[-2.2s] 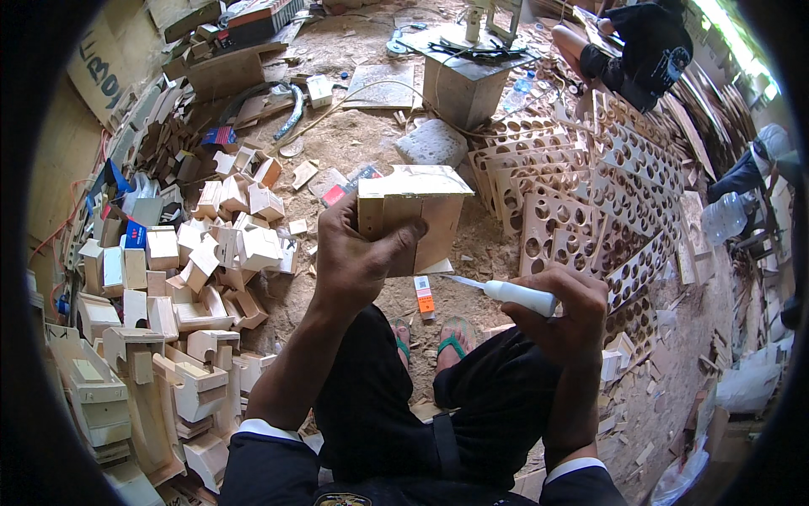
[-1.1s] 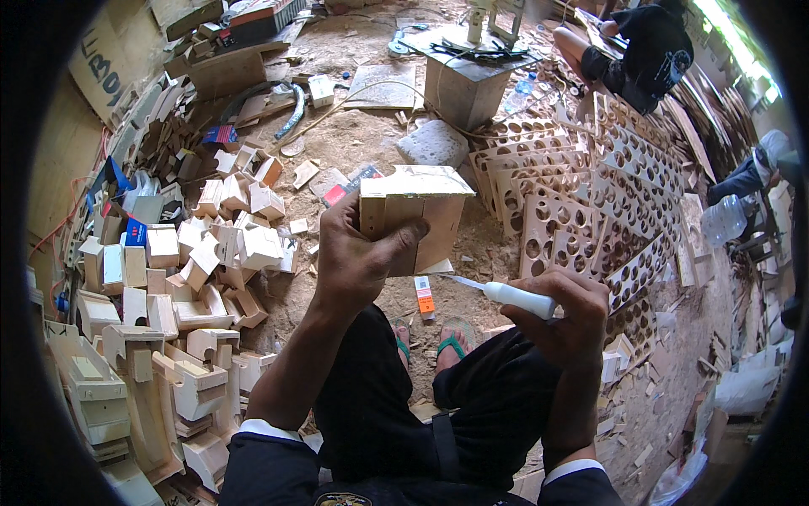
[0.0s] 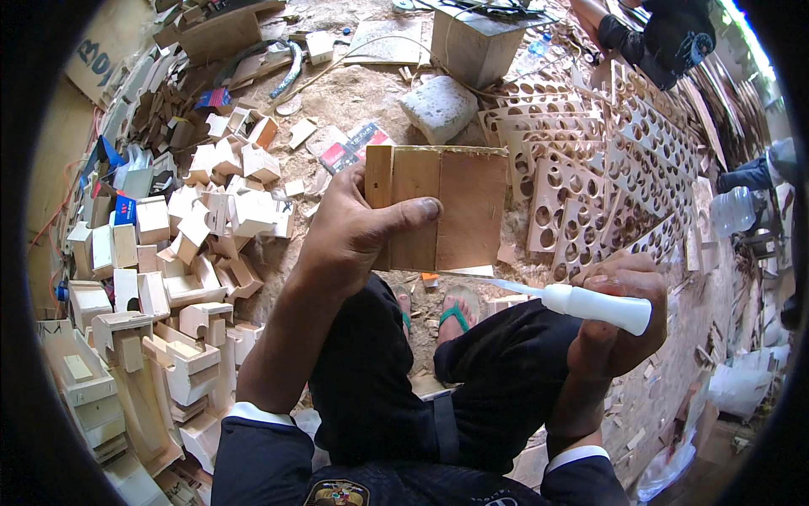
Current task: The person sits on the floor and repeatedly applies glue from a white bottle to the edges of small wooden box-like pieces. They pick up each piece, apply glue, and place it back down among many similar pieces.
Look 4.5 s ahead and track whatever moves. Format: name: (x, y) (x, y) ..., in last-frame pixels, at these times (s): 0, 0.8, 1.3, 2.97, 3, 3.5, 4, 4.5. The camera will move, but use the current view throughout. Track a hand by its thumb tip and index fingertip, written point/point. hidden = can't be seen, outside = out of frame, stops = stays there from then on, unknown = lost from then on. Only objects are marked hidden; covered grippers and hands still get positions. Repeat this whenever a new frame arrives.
white glue bottle: (595, 307) (581, 305) (664, 266) (663, 290) (658, 290) (620, 310) (599, 310) (598, 311)
small wooden box with pale panel: (253, 211) (253, 211) (253, 211) (450, 212) (462, 231) (474, 265) (460, 266) (458, 268)
left hand: (437, 205)/(425, 175) (447, 212)/(434, 180) (415, 219)/(396, 209) (412, 200)/(406, 173) (424, 212)/(417, 184) (464, 248)/(448, 222) (458, 254)/(442, 225) (461, 257)/(446, 227)
right hand: (592, 330)/(601, 278) (560, 324)/(591, 279) (664, 285)/(677, 259) (673, 310)/(663, 264) (663, 312)/(659, 265) (599, 320)/(629, 290) (570, 321)/(611, 288) (565, 315)/(608, 291)

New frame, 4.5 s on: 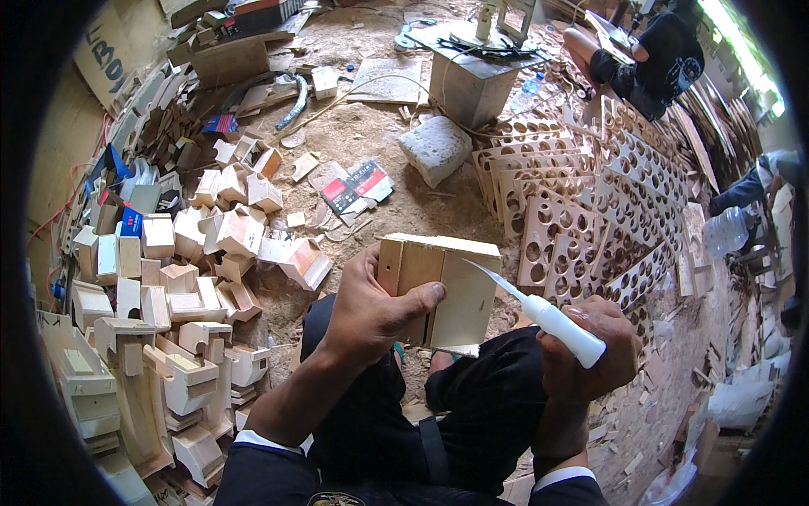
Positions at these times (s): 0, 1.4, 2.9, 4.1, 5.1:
white glue bottle: (564, 330) (559, 333) (532, 338) (621, 283) (589, 275)
small wooden box with pale panel: (437, 291) (428, 271) (384, 251) (386, 270) hidden
small wooden box with tan panel: (305, 264) (305, 264) (305, 264) (305, 264) (283, 252)
left hand: (446, 286)/(434, 261) (441, 288)/(426, 248) (402, 270)/(374, 233) (398, 264)/(389, 261) (297, 249)/(291, 256)
right hand: (533, 333)/(573, 312) (533, 334)/(570, 319) (510, 352)/(543, 320) (610, 299)/(622, 278) (598, 280)/(598, 265)

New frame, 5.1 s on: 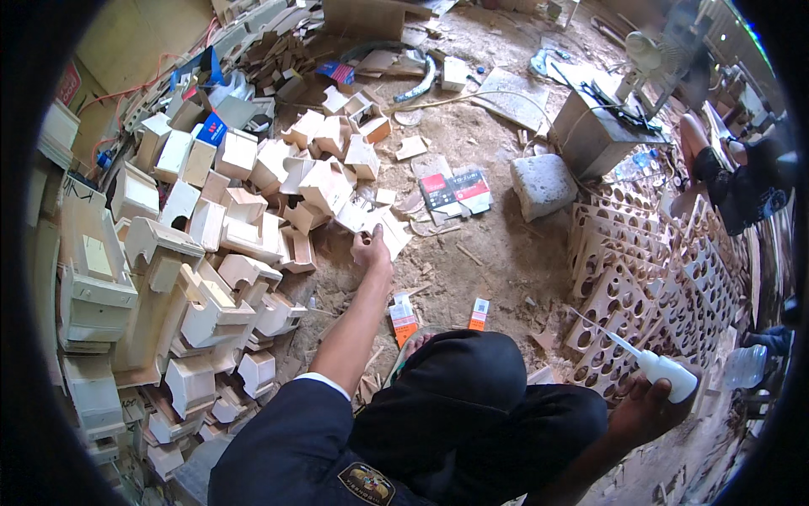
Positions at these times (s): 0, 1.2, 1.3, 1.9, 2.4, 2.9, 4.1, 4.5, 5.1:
white glue bottle: (666, 374) (670, 411) (664, 408) (651, 402) (648, 404) (649, 404) (640, 409) (641, 410) (655, 421)
small wooden box with tan panel: (387, 234) (632, 367) (631, 364) (618, 358) (616, 357) (614, 356) (620, 331) (620, 333) (626, 336)
left hand: (380, 227)/(370, 231) (572, 331)/(562, 299) (573, 332)/(564, 300) (572, 334)/(560, 301) (576, 339)/(563, 302) (575, 338)/(565, 303) (563, 331)/(557, 286) stops
right hand: (677, 383)/(671, 367) (667, 420)/(674, 399) (656, 412)/(669, 396) (633, 400)/(658, 391) (628, 403)/(657, 393) (628, 403)/(657, 395) (620, 404)/(651, 398) (623, 408)/(650, 400) (644, 422)/(660, 408)

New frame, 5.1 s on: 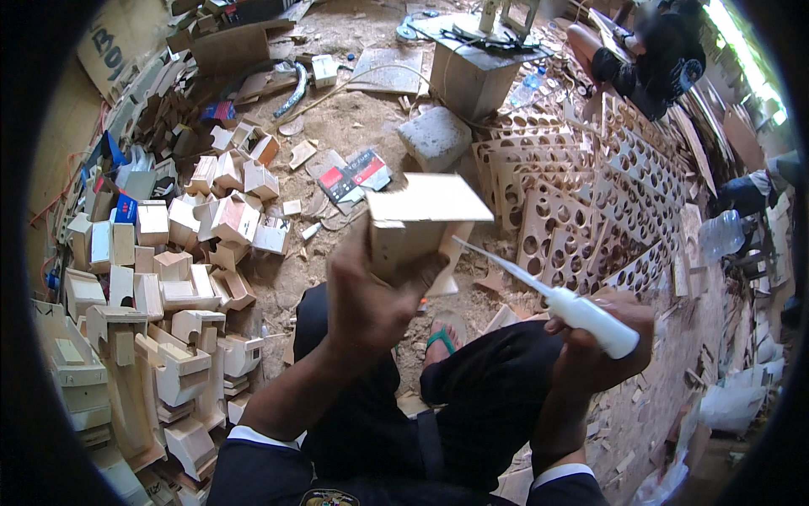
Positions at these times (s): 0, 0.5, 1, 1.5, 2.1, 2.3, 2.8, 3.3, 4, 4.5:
white glue bottle: (593, 321) (554, 326) (543, 326) (541, 327) (532, 333) (528, 334) (523, 335) (524, 335) (575, 302) (566, 285)
small wooden box with tan panel: (423, 231) (399, 231) (404, 233) (405, 234) (403, 233) (403, 233) (405, 235) (407, 235) hidden hidden
left hand: (440, 256)/(409, 218) (420, 241)/(389, 204) (423, 246)/(394, 210) (427, 249)/(397, 212) (417, 241)/(396, 211) (414, 237)/(394, 212) (417, 239)/(396, 214) (418, 239)/(400, 210) (446, 300)/(444, 293) (250, 220)/(259, 229)
right hand: (571, 327)/(597, 305) (525, 331)/(561, 308) (510, 332)/(548, 309) (513, 342)/(551, 306) (503, 348)/(542, 314) (501, 345)/(537, 315) (494, 345)/(532, 314) (497, 332)/(533, 320) (573, 318)/(595, 282) (560, 299)/(578, 275)

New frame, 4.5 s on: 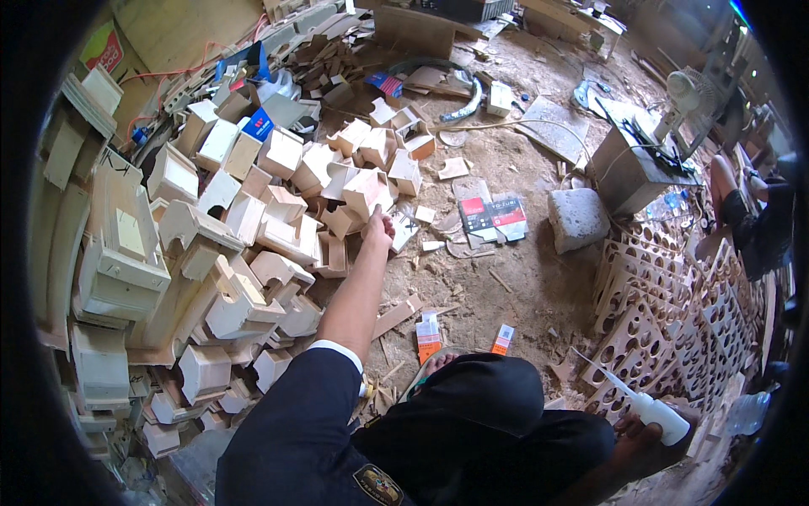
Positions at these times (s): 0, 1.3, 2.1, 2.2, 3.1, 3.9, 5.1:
white glue bottle: (660, 417) (686, 431) (669, 442) (664, 440) (655, 438) (642, 435) (631, 431)
small wooden box with black print: (367, 194) (663, 389) (660, 393) (658, 392) (648, 388) (653, 358) (644, 356)
left hand: (379, 204)/(384, 217) (585, 326)/(583, 300) (596, 363)/(590, 345) (597, 362)/(591, 344) (595, 364)/(589, 338) (578, 318)/(575, 292) (579, 330)/(579, 299)
right hand: (659, 427)/(665, 411) (692, 438)/(684, 424) (664, 446)/(677, 432) (657, 445)/(672, 431) (643, 439)/(664, 429) (629, 437)/(647, 426) (615, 431)/(637, 420)

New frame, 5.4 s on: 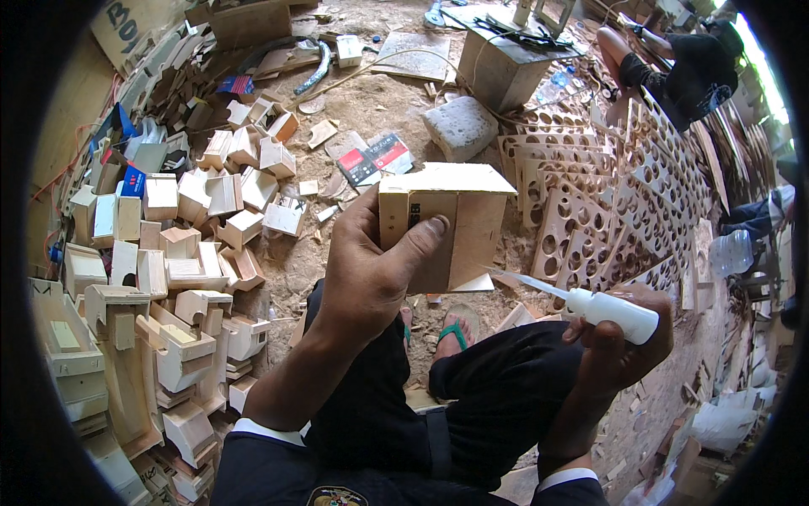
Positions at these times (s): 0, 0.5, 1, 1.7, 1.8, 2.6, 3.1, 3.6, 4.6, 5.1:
white glue bottle: (613, 315) (616, 313) (616, 313) (671, 294) (662, 277) (653, 271) (666, 322) (664, 323) (658, 324) (656, 324)
small wooden box with black print: (442, 229) (444, 238) (456, 248) hidden hidden hidden hidden hidden hidden hidden
small wooden box with whitish panel: (283, 216) (283, 216) (283, 216) (283, 216) (283, 216) (299, 219) (467, 147) (510, 241) (508, 253) (506, 253)
left hand: (439, 222)/(435, 196) (436, 217)/(437, 202) (467, 255)/(456, 215) (400, 210)/(389, 209) (452, 264)/(448, 256) (292, 224)/(291, 206) (409, 148)/(439, 143) (467, 254)/(477, 226) (468, 272)/(473, 230) (463, 270)/(472, 229)
right hand: (599, 325)/(618, 299) (605, 328)/(623, 299) (601, 322)/(620, 299) (650, 292)/(679, 291) (650, 287)/(680, 281) (640, 274)/(670, 267) (679, 341)/(665, 307) (667, 335)/(662, 308) (646, 333)/(658, 312) (644, 336)/(657, 313)

